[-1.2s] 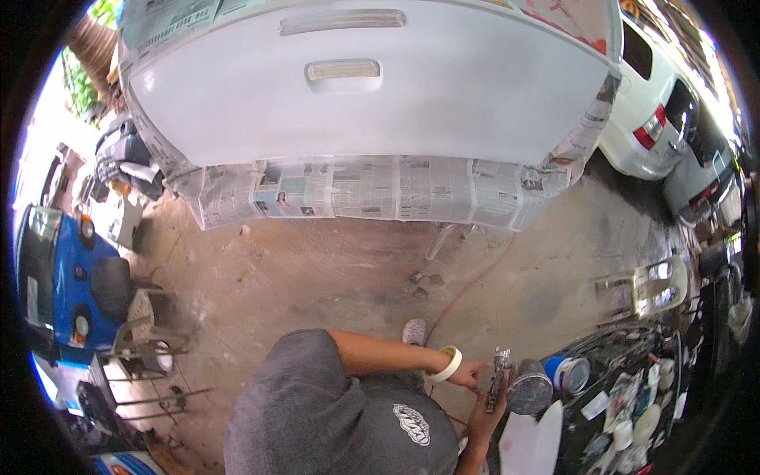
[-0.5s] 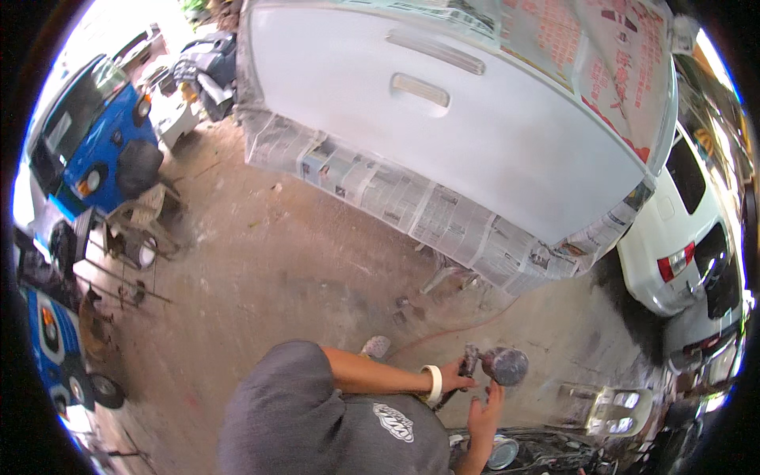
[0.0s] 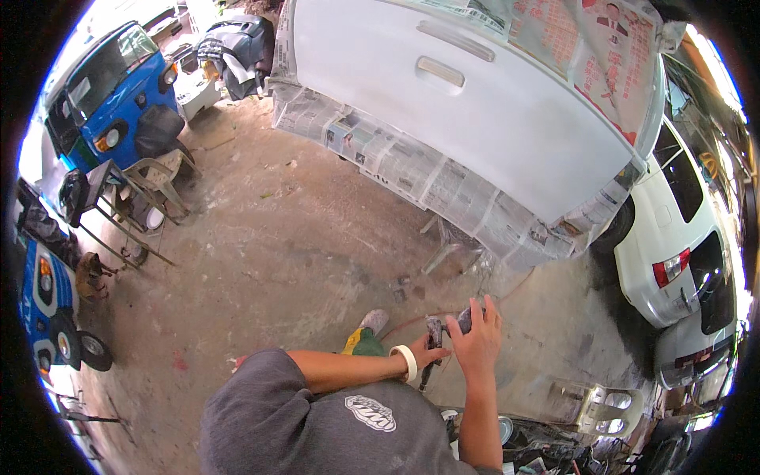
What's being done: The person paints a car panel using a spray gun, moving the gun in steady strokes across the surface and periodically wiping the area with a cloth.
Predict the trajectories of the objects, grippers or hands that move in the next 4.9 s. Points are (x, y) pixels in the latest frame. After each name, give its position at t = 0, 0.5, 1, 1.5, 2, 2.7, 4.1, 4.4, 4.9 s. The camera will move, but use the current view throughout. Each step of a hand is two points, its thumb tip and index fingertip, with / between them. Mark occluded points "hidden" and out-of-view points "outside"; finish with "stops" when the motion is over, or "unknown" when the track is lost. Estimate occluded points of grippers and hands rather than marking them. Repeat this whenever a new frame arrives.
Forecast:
metal spray gun with paint cup: (439, 330) (428, 340) (439, 332) (462, 304) (490, 292) (587, 315) (654, 251) (655, 226) (644, 196)
round paint cup lid: (467, 319) (462, 336) (589, 378) (524, 292) (541, 277) (593, 319) (665, 258) (665, 229) (653, 189)
red air hose: (513, 291) (513, 291) (513, 291) (513, 291) (513, 291) (513, 291) (571, 230) (569, 225) (551, 267)
left hand: (447, 353)/(437, 342) (435, 361)/(429, 353) (438, 355)/(433, 347) (464, 326)/(459, 316) (496, 309)/(494, 300) (589, 325)/(580, 324) (638, 268)/(635, 268) (642, 247)/(640, 248) (640, 219)/(639, 219)
right hand: (454, 320)/(475, 302) (448, 342)/(465, 321) (564, 390)/(600, 354) (509, 298)/(527, 278) (530, 271)/(542, 267) (574, 327)/(581, 324) (651, 252)/(647, 253) (653, 229)/(649, 230) (643, 203)/(639, 201)

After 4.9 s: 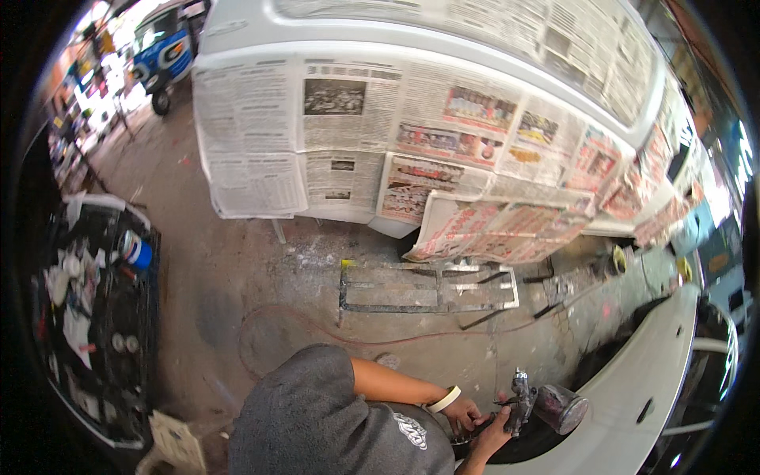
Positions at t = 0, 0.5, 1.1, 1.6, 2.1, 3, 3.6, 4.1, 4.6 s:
metal spray gun with paint cup: (532, 401) (483, 377) (401, 426) outside outside outside outside (412, 418) (412, 301)
round paint cup lid: (574, 416) (495, 364) (400, 414) (383, 466) outside outside outside (441, 403) (464, 275)
paint-stained beige plastic chair: (178, 446) (178, 446) (178, 446) (175, 461) (177, 456) (210, 405) (273, 333) (266, 324) (266, 324)
red air hose: (338, 338) (304, 324) (310, 333) (316, 330) (350, 334) (383, 327) (391, 318) (400, 314) (384, 306)
left hand: (470, 431)/(471, 430) (450, 410)/(455, 392) (249, 469)/(252, 469) outside outside (207, 455)/(208, 451) (231, 372)/(234, 376) (260, 362)/(259, 357) (306, 325)/(304, 318)
right hand: (506, 407)/(509, 400) (474, 394)/(477, 382) (409, 440)/(405, 429) outside outside outside outside (393, 434)/(393, 434) (390, 324)/(392, 328)

